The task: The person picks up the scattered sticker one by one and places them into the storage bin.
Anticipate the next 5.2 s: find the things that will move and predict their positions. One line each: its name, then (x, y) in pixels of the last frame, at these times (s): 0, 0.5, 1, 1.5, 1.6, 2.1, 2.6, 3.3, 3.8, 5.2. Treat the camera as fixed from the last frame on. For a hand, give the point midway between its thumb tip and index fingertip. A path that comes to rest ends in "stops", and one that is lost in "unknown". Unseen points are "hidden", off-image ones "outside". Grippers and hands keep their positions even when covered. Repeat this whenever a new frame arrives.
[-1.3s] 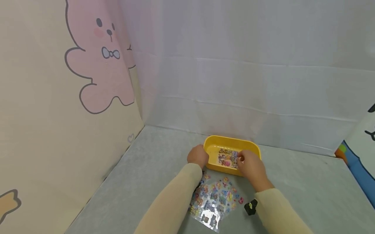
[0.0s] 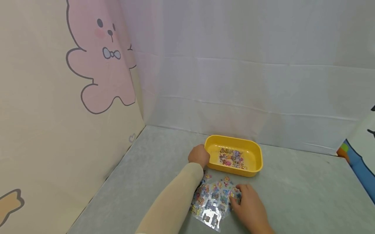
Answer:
clear sticker sheet with small colorful figures: (225, 194) (225, 194) (225, 193) (224, 193) (224, 193) (224, 192) (222, 192) (227, 191) (232, 190) (239, 174)
right hand: (233, 193) (235, 199) (237, 203) (237, 202) (237, 201) (237, 201) (236, 201) (239, 196) (245, 194) (253, 180)

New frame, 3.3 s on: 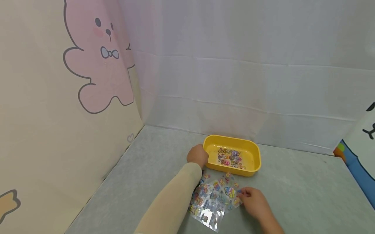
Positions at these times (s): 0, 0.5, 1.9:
clear sticker sheet with small colorful figures: (226, 190) (230, 190) (238, 174)
right hand: (238, 196) (243, 193) (251, 179)

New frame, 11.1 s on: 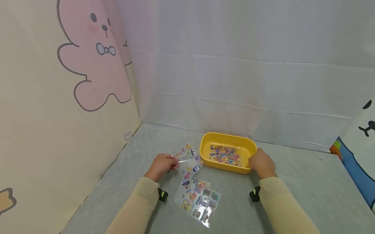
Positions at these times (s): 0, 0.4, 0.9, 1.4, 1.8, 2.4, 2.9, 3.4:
clear sticker sheet with purple and orange figures: (188, 162) (191, 162) (201, 160) (218, 147) (223, 144) (226, 149) (226, 152) (224, 152)
left hand: (177, 162) (179, 163) (193, 160) (205, 149) (212, 146) (216, 150) (213, 153) (210, 149)

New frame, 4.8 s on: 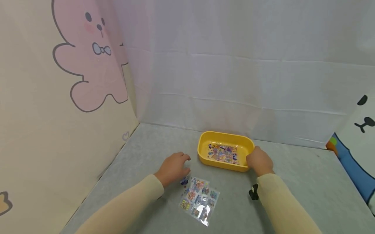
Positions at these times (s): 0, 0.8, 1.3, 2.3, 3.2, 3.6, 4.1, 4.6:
clear sticker sheet with pink and blue figures: (192, 189) (193, 188) (193, 187) (193, 184) (190, 170) (193, 166) (198, 161) (209, 154)
left hand: (189, 165) (189, 182) (187, 182) (183, 176) (181, 167) (184, 163) (188, 158) (199, 153)

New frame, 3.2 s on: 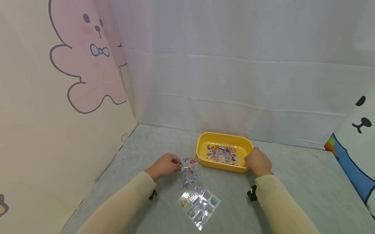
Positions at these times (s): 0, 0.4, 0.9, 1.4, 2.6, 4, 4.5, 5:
clear sticker sheet with pink and blue figures: (189, 171) (192, 167) (197, 162) (207, 155) (219, 140) (222, 151) stops
left hand: (179, 168) (183, 164) (187, 159) (197, 154) (208, 139) (209, 150) (206, 149) (207, 153)

